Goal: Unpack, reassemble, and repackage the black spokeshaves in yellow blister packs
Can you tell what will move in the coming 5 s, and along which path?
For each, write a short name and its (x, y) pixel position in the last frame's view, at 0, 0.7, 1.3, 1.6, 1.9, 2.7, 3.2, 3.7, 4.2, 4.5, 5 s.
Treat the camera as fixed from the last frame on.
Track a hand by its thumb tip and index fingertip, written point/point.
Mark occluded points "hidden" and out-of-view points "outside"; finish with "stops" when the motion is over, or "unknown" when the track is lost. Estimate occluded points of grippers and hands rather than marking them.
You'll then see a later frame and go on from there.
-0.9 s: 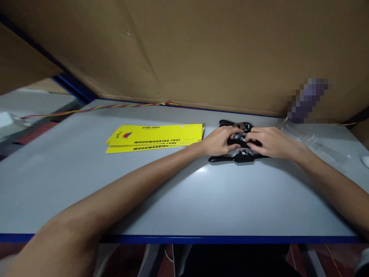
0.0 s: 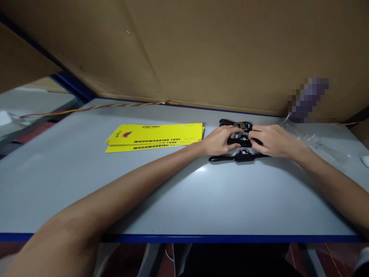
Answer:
black spokeshave: (243, 142) (244, 142) (244, 142) (244, 142) (243, 142) (240, 140) (239, 140) (240, 140) (245, 152) stops
black spokeshave: (242, 128) (242, 128) (242, 128) (242, 128) (242, 128) (242, 128) (242, 128) (242, 128) (242, 128) (248, 133) (248, 135)
left hand: (239, 145)/(244, 134) (240, 145)/(243, 133) (240, 145)/(239, 138) (239, 145)/(239, 138) (239, 145)/(242, 132) (239, 146)/(242, 134) (239, 145)/(238, 137) (238, 144)/(242, 133) (241, 142)/(242, 142) (232, 130)/(238, 128) (236, 133)/(240, 128)
right hand: (252, 141)/(250, 143) (254, 142)/(244, 139) (253, 141)/(250, 142) (252, 141)/(249, 140) (249, 142)/(240, 139) (245, 136)/(247, 146) (247, 136)/(244, 137) (243, 137)/(246, 138) (261, 116)/(265, 122) (258, 121)/(266, 125) (257, 129)/(264, 131)

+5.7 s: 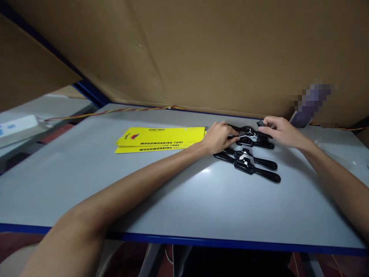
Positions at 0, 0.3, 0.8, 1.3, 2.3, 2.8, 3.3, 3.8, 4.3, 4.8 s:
flat steel blade: (239, 134) (243, 122) (244, 134) (246, 136) (244, 138) (244, 138) (246, 136) (246, 133) hidden hidden
small black cap plate: (261, 123) (262, 121) (261, 122) (257, 126) (244, 134) (242, 136) (246, 140) (247, 137) (246, 137) hidden
left hand: (239, 137)/(239, 137) (239, 121)/(237, 125) (244, 129)/(243, 132) (241, 135)/(245, 132) (238, 132)/(230, 141) (239, 137)/(243, 137) (241, 144)/(247, 133) (242, 143)/(246, 132) stops
right hand: (258, 129)/(268, 131) (259, 124)/(269, 127) (258, 126)/(266, 130) (254, 129)/(264, 133) (247, 136)/(250, 137) (256, 135)/(256, 135) (255, 139)/(257, 140) (253, 132)/(248, 131) (250, 134)/(244, 133) (247, 135)/(242, 138)

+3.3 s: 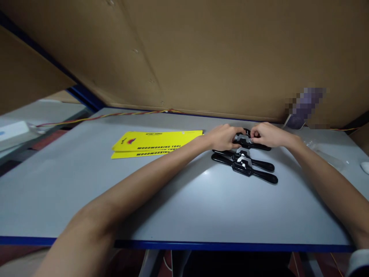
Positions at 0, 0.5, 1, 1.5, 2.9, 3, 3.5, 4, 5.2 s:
right hand: (253, 140)/(254, 142) (250, 134)/(245, 133) (247, 136)/(241, 135) (244, 137)/(240, 140) (245, 140)/(243, 138) (244, 140)/(244, 137) (245, 142)/(246, 141) (246, 141)/(246, 147) (249, 139)/(243, 138)

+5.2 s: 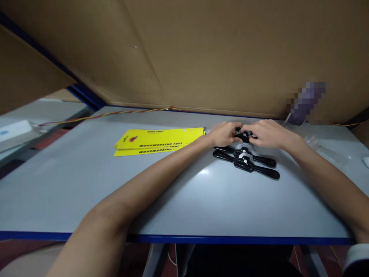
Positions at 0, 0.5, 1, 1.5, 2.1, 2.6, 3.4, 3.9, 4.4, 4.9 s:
black spokeshave: (244, 136) (243, 136) (243, 136) (243, 136) (243, 136) (243, 136) (243, 137) (243, 137) (243, 137) (244, 145)
flat steel blade: hidden hidden hidden hidden hidden hidden (243, 132) (243, 133) (243, 132) (243, 141)
small black cap plate: (244, 135) hidden hidden hidden hidden hidden (243, 136) (243, 137) (243, 136) (244, 144)
left hand: (241, 141)/(240, 134) (240, 141)/(242, 131) (241, 141)/(240, 134) (241, 141)/(240, 133) (240, 142)/(239, 136) (240, 143)/(241, 130) (236, 142)/(233, 140) (235, 140)/(236, 140) (235, 140)/(236, 139) (237, 144)/(231, 145)
right hand: (250, 136)/(244, 135) (245, 134)/(248, 140) (247, 136)/(244, 136) (244, 137)/(244, 134) (244, 138)/(243, 135) (245, 136)/(249, 136) (246, 137)/(252, 141) (246, 137)/(254, 140) (246, 137)/(253, 141) (247, 139)/(256, 144)

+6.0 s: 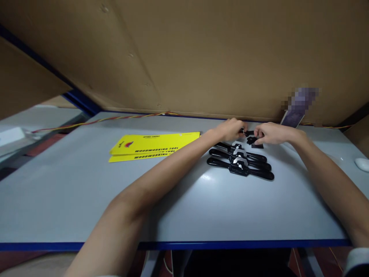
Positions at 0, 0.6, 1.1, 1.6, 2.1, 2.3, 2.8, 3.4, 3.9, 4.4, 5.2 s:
flat steel blade: (257, 145) (257, 145) (257, 145) (256, 145) (249, 131) (248, 132) stops
small black cap plate: (252, 140) hidden hidden (261, 135) (258, 126) (255, 126) (250, 127) (255, 121) (248, 119) (248, 126) (248, 135)
left hand: (242, 135)/(244, 133) (239, 134)/(239, 134) (231, 128)/(232, 127) (232, 134)/(234, 132) (237, 137)/(239, 136) (238, 137)/(241, 137) (237, 137)/(238, 137) (234, 122)/(241, 121) (250, 119)/(250, 107) (237, 124)/(238, 128) (243, 135)/(243, 130)
right hand: (254, 145)/(254, 139) (258, 138)/(263, 135) unknown

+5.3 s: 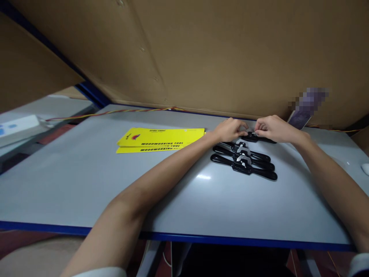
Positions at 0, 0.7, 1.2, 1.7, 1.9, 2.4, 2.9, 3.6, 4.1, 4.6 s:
right hand: (256, 133)/(256, 135) (251, 135)/(252, 137) (251, 136)/(255, 140) (252, 134)/(255, 141) (252, 133)/(251, 133) (252, 132)/(250, 134) (252, 133)/(254, 134) (252, 135)/(252, 133) (254, 137)/(250, 140) (253, 134)/(248, 133)

